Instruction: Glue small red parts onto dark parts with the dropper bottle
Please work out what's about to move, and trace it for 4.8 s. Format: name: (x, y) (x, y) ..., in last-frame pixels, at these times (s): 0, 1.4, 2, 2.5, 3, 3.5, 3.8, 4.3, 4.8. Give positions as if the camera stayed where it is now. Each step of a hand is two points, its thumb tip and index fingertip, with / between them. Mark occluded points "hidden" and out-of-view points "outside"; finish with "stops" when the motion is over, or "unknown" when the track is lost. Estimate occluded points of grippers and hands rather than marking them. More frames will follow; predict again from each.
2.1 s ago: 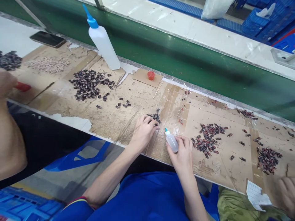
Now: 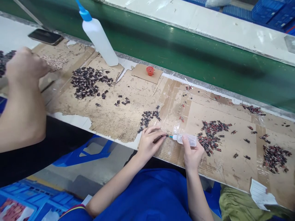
small dropper bottle with blue tip: (185, 139) (192, 129) (192, 129) (192, 129) (192, 129) (192, 129) (192, 128) (210, 148) (199, 144)
small dark part: (167, 136) (165, 133) (171, 141) (177, 145) (181, 150) hidden hidden hidden hidden
tiny red part: hidden (180, 122) (172, 140) (179, 145) (182, 150) hidden hidden hidden hidden
left hand: (164, 136)/(166, 135) (163, 136)/(165, 134) (168, 142)/(173, 142) (175, 148)/(178, 146) (182, 152)/(181, 150) (166, 137)/(168, 133) (162, 134)/(165, 132) (161, 137)/(165, 136) (164, 145)/(166, 142)
right hand: (183, 136)/(181, 139) (180, 123)/(179, 124) (173, 141)/(172, 142) (179, 150)/(177, 149) (183, 153)/(182, 149) (209, 143)/(221, 133) (194, 129)/(194, 123) (220, 145)/(206, 140) (200, 143)/(198, 140)

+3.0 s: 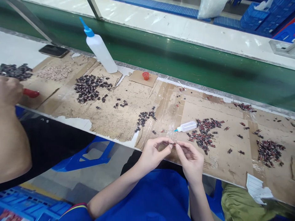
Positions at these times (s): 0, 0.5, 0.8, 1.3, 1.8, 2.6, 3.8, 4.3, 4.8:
small dropper bottle with blue tip: (187, 126) (187, 126) (186, 126) (201, 140) (191, 138) (178, 137) (179, 136) (171, 123) (161, 127)
small dark part: hidden hidden hidden hidden (160, 139) (161, 139) (161, 139) (161, 138) (154, 130)
left hand: (174, 145)/(175, 144) (161, 133)/(163, 130) (157, 132)/(160, 130) (157, 134)/(161, 133) (160, 142)/(161, 139) (158, 140)/(160, 134) (158, 140)/(161, 137) (159, 138)/(161, 138) (152, 133)/(155, 132)
right hand: (175, 146)/(175, 143) (201, 137)/(212, 128) (188, 126)/(188, 121) (209, 137)/(198, 134) (192, 137)/(191, 135) (176, 134)/(174, 138) (180, 133)/(178, 137) (169, 129)/(169, 127) (168, 131)/(165, 129)

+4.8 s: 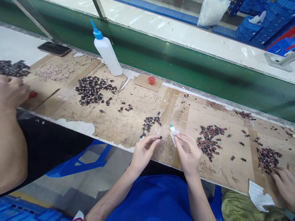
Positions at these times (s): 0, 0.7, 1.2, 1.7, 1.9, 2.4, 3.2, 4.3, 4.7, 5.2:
small dropper bottle with blue tip: (175, 136) (175, 136) (175, 136) (175, 136) (175, 136) (189, 158) (193, 151) (189, 150) (189, 149) (180, 126)
small dark part: (161, 138) (174, 145) (178, 147) hidden hidden hidden hidden hidden hidden hidden
tiny red part: (175, 136) (175, 144) (179, 146) hidden hidden hidden hidden hidden hidden hidden
left hand: (159, 141)/(161, 139) (171, 147)/(175, 146) (177, 149)/(178, 148) (166, 134)/(171, 128) (155, 119)/(163, 123) (162, 124)/(166, 128) (165, 143)/(169, 140) stops
right hand: (176, 140)/(173, 137) (176, 147)/(173, 144) (182, 150)/(178, 148) (197, 148)/(199, 143) (165, 146)/(171, 138) (179, 156)/(179, 148) (188, 148)/(186, 145) (186, 147)/(183, 146) (187, 146)/(184, 147) (174, 130)/(184, 125)

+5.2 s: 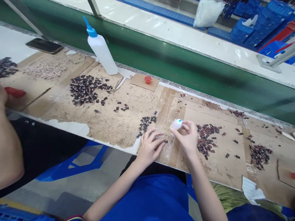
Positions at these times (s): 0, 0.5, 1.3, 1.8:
small dark part: (166, 142) (165, 142) (173, 158) outside
tiny red part: hidden hidden (180, 157) outside
left hand: (163, 142)/(165, 141) (162, 142)/(165, 142) (167, 160)/(172, 158) outside
right hand: (171, 129)/(181, 124) (181, 112)/(178, 112) (185, 170)/(181, 161) outside

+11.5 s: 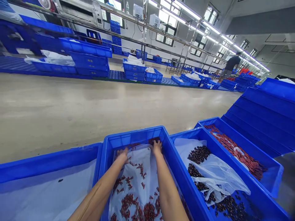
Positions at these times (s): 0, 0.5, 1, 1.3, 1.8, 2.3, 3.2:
white liner sheet: (137, 181) (144, 198) (143, 210) (151, 220) outside outside (140, 192)
pile of small red parts: (141, 207) (141, 207) outside outside outside hidden outside
right hand: (149, 146)/(152, 142) (150, 167)/(148, 165) (147, 177)/(149, 162) (172, 174)/(168, 171) (211, 211)/(201, 198) (225, 211)/(216, 194) outside

